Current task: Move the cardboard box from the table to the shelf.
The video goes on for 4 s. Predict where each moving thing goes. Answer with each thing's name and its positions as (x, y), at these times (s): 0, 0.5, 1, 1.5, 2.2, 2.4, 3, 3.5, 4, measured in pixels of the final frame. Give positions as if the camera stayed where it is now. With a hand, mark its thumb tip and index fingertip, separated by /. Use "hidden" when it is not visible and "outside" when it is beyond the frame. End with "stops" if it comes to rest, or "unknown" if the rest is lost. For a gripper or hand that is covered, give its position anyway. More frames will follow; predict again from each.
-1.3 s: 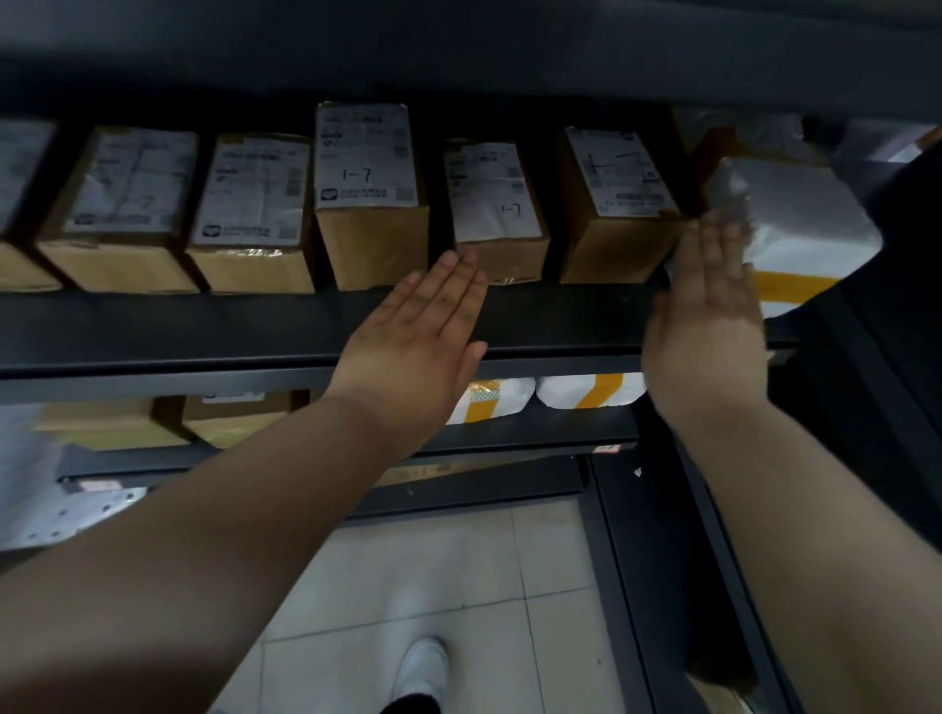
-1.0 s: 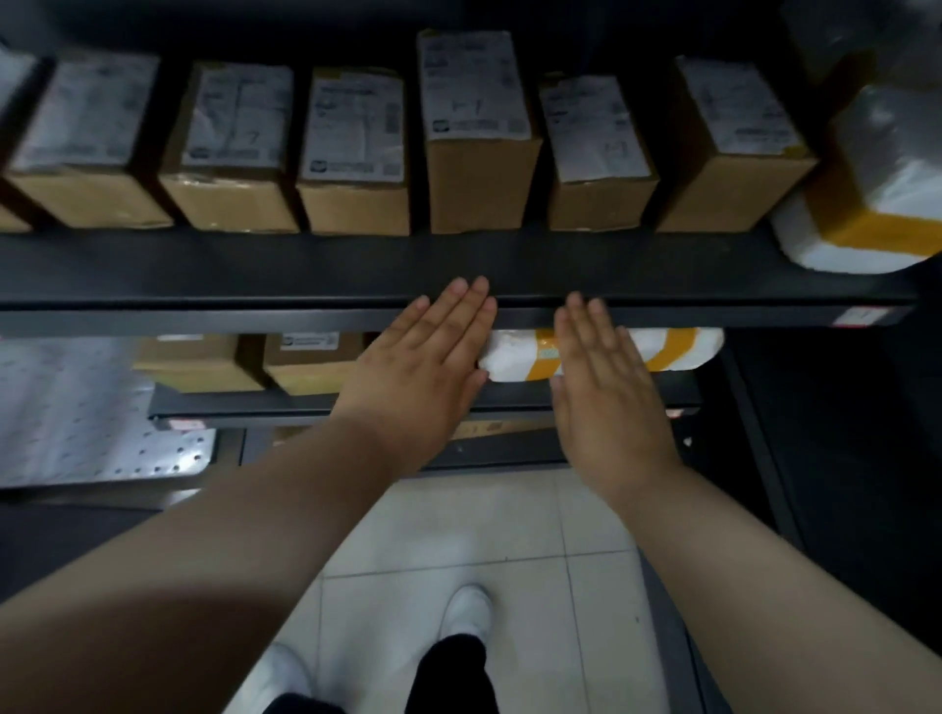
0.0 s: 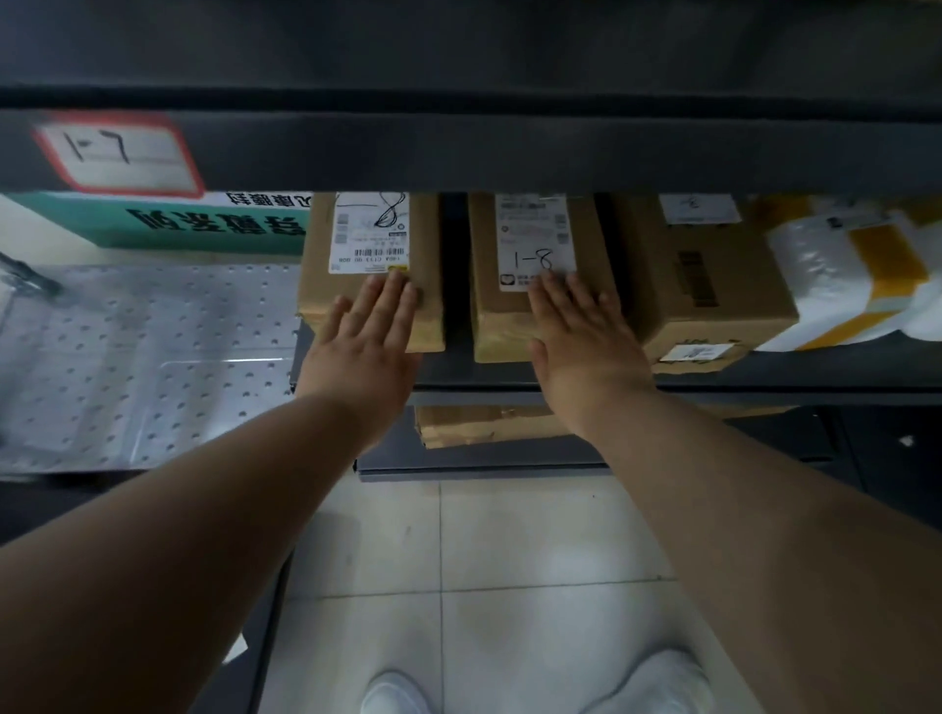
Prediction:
brown cardboard box with yellowish tape and white shipping label marked 1-8: (539, 274) (528, 257) (520, 264) stops
left hand: (420, 339)/(405, 270) (418, 339)/(400, 271) (452, 312)/(433, 243) (563, 325)/(543, 256) (759, 313)/(734, 232) (780, 330)/(747, 258) (753, 317)/(734, 252) (882, 317)/(860, 246) outside/(926, 228)
right hand: (533, 327)/(535, 265) (516, 312)/(521, 251) (583, 278)/(602, 214) (663, 276)/(687, 233) (821, 277)/(849, 232) (835, 305)/(861, 250) (850, 297)/(874, 245) outside outside

